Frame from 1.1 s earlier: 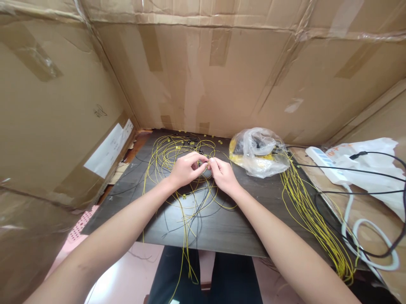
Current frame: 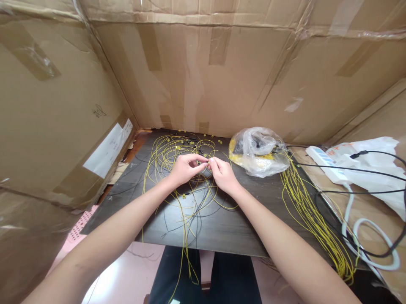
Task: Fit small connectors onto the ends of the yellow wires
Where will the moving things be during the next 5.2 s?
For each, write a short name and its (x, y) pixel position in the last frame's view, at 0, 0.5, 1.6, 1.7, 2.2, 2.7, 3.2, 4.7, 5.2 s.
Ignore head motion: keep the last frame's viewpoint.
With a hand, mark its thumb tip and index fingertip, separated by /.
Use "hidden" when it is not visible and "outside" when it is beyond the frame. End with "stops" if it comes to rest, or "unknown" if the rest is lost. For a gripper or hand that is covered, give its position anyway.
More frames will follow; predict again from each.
right hand: (209, 158)/(211, 170) (208, 158)/(209, 170) (208, 162)/(210, 168) (208, 162)/(209, 167) (206, 162)/(205, 164) (207, 161)/(206, 167) (208, 159)/(208, 169) (207, 163)/(204, 163) (208, 160)/(207, 168)

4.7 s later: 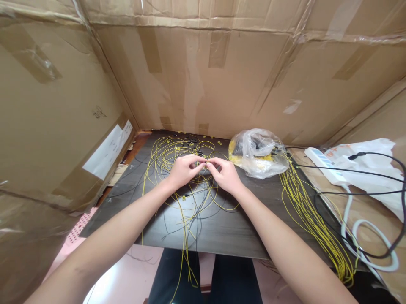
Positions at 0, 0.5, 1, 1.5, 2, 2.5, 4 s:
right hand: (207, 164)/(204, 165) (208, 162)/(207, 170) (208, 159)/(209, 172) (209, 163)/(209, 169) (209, 162)/(210, 172) (206, 165)/(205, 171) (208, 159)/(208, 173)

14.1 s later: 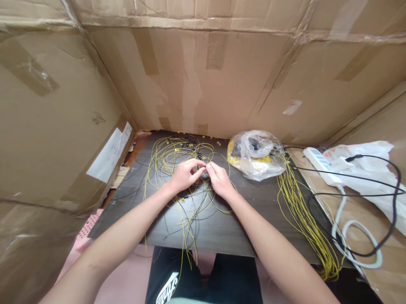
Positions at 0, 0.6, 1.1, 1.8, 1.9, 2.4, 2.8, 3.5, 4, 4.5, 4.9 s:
yellow wire with small connector: (206, 167) (205, 167) (206, 167) (208, 145) (211, 135) (263, 82) (290, 141) (305, 189) hidden hidden hidden
left hand: (204, 168)/(205, 167) (204, 169)/(205, 167) (205, 167)/(206, 166) (164, 138)/(163, 141) (160, 140)/(160, 141) (162, 144)/(162, 143) (184, 127)/(185, 127) (286, 140)/(285, 135) (190, 160)/(193, 163) (190, 164)/(191, 163) (191, 165)/(192, 161)
right hand: (207, 165)/(206, 174) (207, 167)/(205, 172) (207, 165)/(206, 171) (235, 141)/(232, 142) (240, 129)/(239, 130) unknown

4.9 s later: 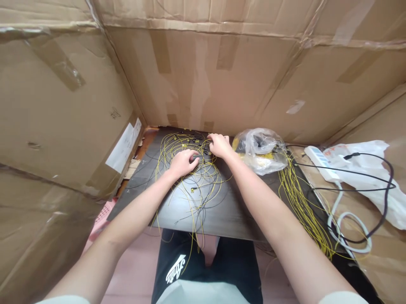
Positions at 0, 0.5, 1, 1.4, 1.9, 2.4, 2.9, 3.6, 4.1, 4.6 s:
yellow wire with thin black strand: hidden hidden (205, 148) (205, 141) (211, 135) (262, 94) (219, 136) (194, 152) (233, 103) (212, 179)
left hand: (198, 159)/(199, 156) (198, 159)/(199, 155) (198, 158)/(199, 152) (205, 152)/(203, 134) (204, 145)/(208, 147) (195, 145)/(199, 144) (195, 146)/(199, 144) (194, 152)/(199, 143) (192, 146)/(196, 144) (198, 144)/(196, 136)
right hand: (212, 144)/(207, 138) (209, 152)/(208, 153) (206, 153)/(205, 151) (209, 145)/(204, 143) (217, 130)/(215, 130) (364, 37)/(312, 68) (225, 120)/(228, 124) (191, 154)/(194, 160) (258, 101)/(266, 130) (198, 161)/(207, 169)

